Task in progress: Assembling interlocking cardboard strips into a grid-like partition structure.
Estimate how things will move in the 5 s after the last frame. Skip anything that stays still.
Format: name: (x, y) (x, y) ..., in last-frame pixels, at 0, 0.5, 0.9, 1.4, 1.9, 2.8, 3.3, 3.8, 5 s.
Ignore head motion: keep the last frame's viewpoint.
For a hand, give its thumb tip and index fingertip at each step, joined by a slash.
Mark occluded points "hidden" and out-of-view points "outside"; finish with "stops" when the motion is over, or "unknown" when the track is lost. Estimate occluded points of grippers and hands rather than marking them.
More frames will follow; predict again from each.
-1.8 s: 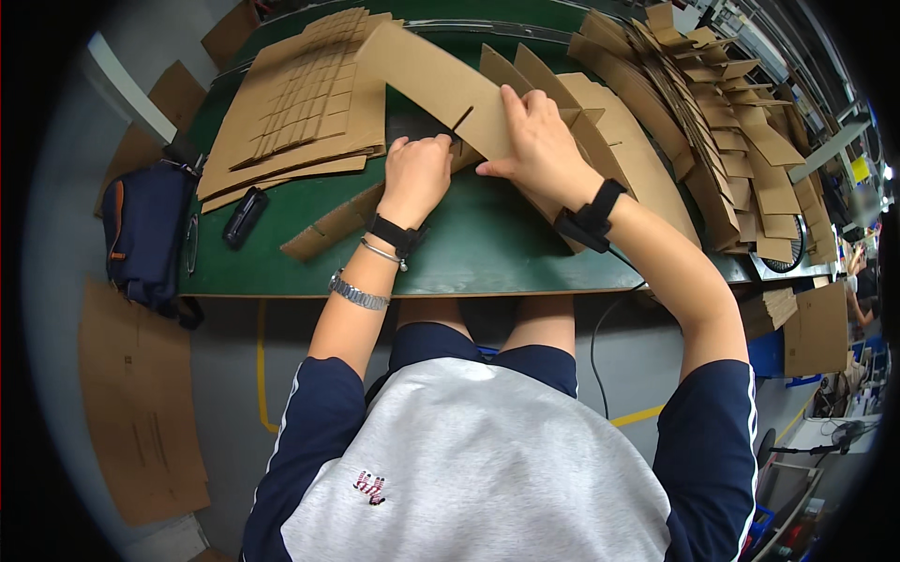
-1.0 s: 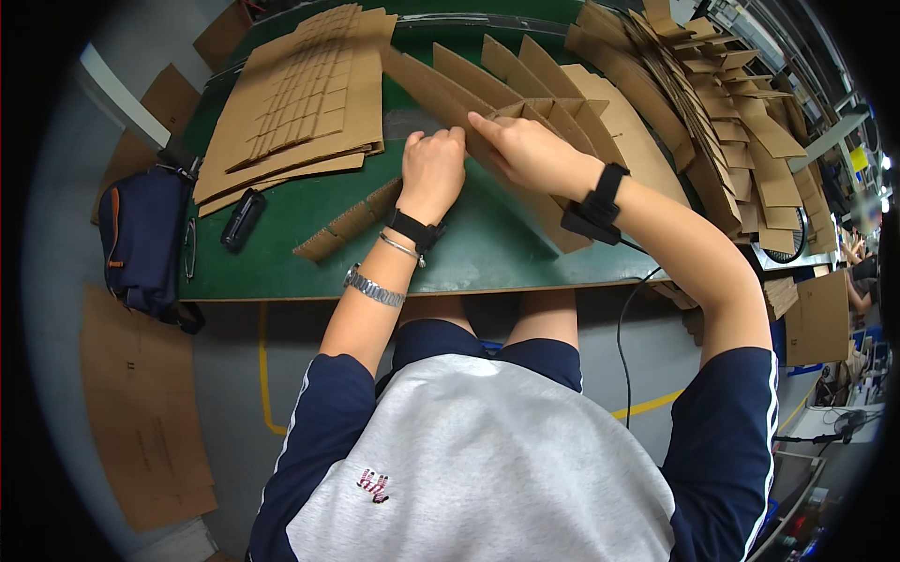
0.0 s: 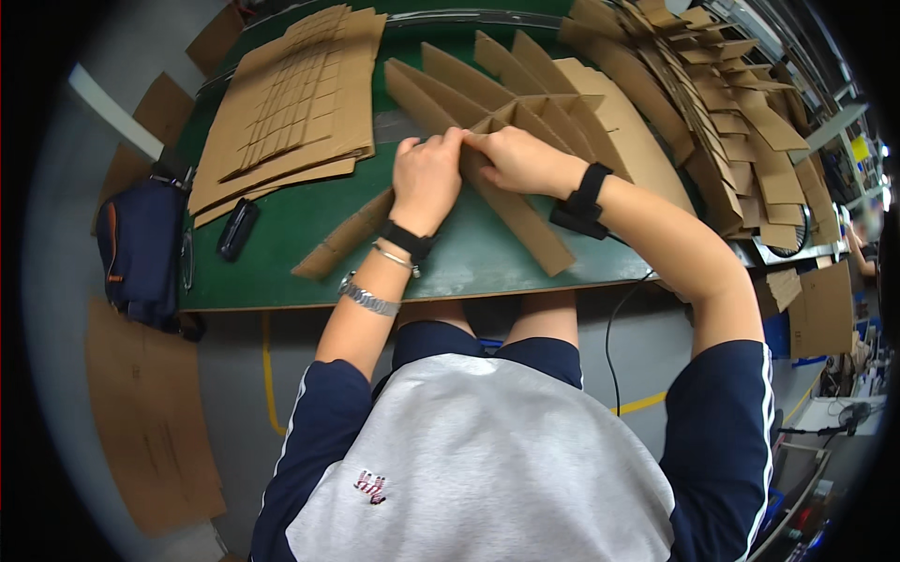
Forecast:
cardboard partition assembly with long slotted spine: (461, 139) (457, 140) (474, 127) (457, 143) (466, 139) (486, 121) (485, 118) (490, 101) (493, 101)
notched cardboard strip: (467, 155) (459, 152) (479, 133) (482, 79) (484, 94) (488, 123) (485, 122) (494, 100) (493, 101)
notched cardboard strip: hidden (616, 125) (608, 53) (447, 108) (464, 113) (469, 155) (459, 145) (473, 126) (476, 115)
notched cardboard strip: hidden hidden hidden hidden hidden (642, 147) (633, 138) (544, 61) (451, 141)
left hand: (452, 149)/(458, 139) (464, 141)/(438, 88) (459, 144)/(462, 136) (437, 157)/(437, 151) (445, 156)/(449, 149) (449, 152)/(460, 135) (428, 161)/(431, 136) (428, 162)/(431, 160) (433, 163)/(439, 155)
right hand: (485, 168)/(460, 137) (623, 169)/(645, 150) (632, 66)/(641, 48) (501, 120)/(476, 82) (513, 131)/(483, 92) (493, 170)/(467, 136) (633, 168)/(658, 163) (577, 67)/(579, 32) (479, 157)/(453, 112)

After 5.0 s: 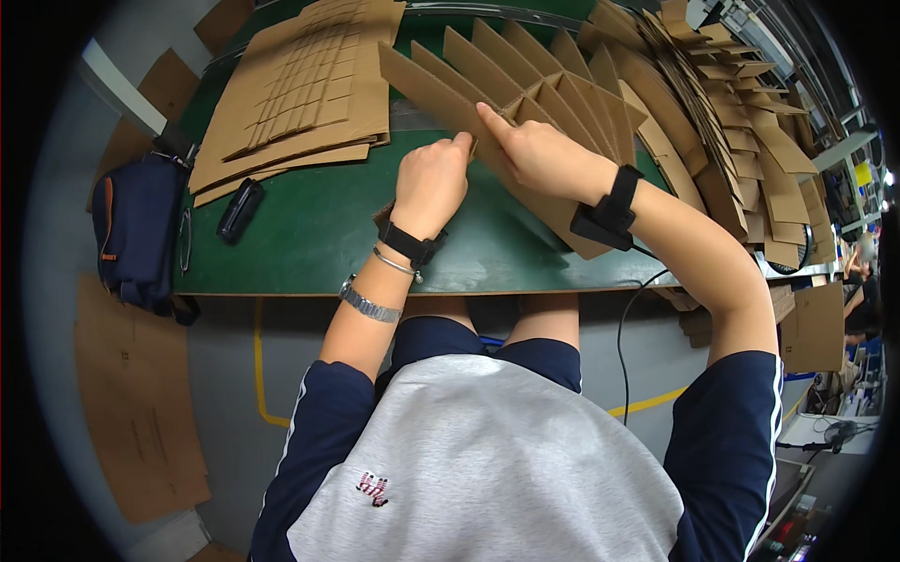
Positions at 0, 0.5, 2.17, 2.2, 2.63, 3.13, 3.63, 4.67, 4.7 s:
cardboard partition assembly with long slotted spine: (523, 98) (528, 97) (537, 82) (536, 85) (547, 87) (547, 88) (542, 88) (538, 100) (538, 99)
notched cardboard strip: (523, 98) (528, 97) (540, 81) (540, 82) (554, 79) (549, 85) stops
notched cardboard strip: (505, 111) (506, 113) (522, 97) (524, 98) (538, 93) (527, 101) (526, 104) (536, 99) (536, 97)
notched cardboard strip: (485, 135) (490, 136) (509, 124) (510, 125) (511, 124) (511, 122) (516, 127) (523, 123) (523, 121)
notched cardboard strip: (664, 152) (664, 152) (629, 64) (602, 71) (487, 131) (487, 148) (489, 151) (504, 151) (505, 147)
notched cardboard strip: hidden hidden hidden hidden (676, 173) (676, 173) (676, 173) (714, 63) (718, 60)
left hand: (457, 155)/(464, 148) (461, 160)/(465, 155) (476, 140)/(469, 128) (477, 145)/(465, 129) (458, 163)/(458, 156) (465, 163)/(466, 157) (476, 169)/(475, 165) (466, 201)/(452, 198) (475, 199)/(460, 198)
right hand: (506, 153)/(484, 106) (510, 151)/(489, 106) (656, 72)/(666, 49) (619, 74)/(625, 43) (519, 143)/(492, 90) (515, 160)/(489, 117) (515, 173)/(487, 128) (719, 92)/(728, 87) (729, 77)/(735, 69)

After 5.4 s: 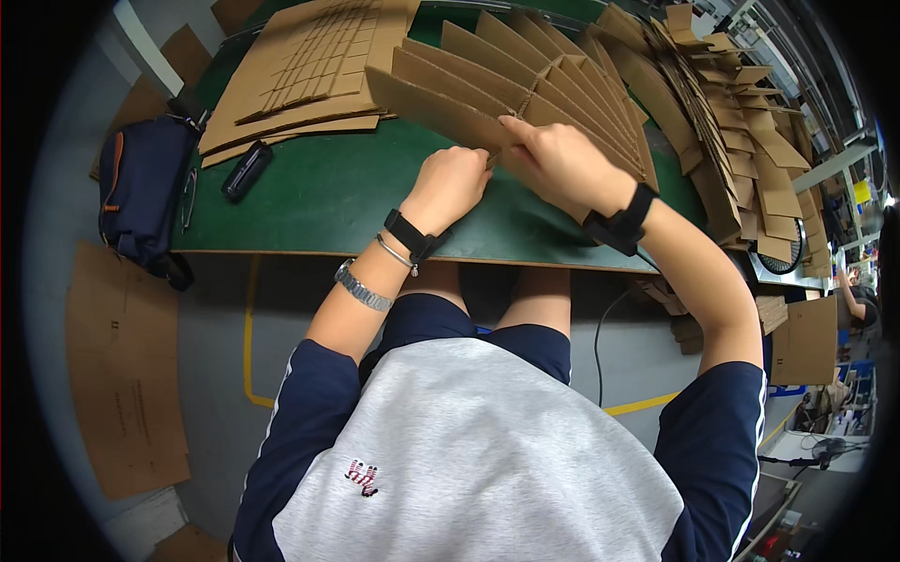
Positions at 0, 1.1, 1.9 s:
cardboard partition assembly with long slotted spine: (546, 79) (524, 92) (541, 117)
notched cardboard strip: (553, 67) (534, 76) (548, 117)
notched cardboard strip: (543, 79) (512, 89) (522, 101)
notched cardboard strip: (533, 93) (487, 106) (496, 86)
notched cardboard strip: (517, 112) (455, 130) (471, 74)
notched cardboard strip: (495, 138) (433, 143) (466, 52)
left hand: (486, 172)/(474, 171) (397, 158)/(389, 151) (469, 30)/(411, 9)
right hand: (521, 152)/(508, 122) (606, 90)/(633, 76) (624, 182)/(613, 160)

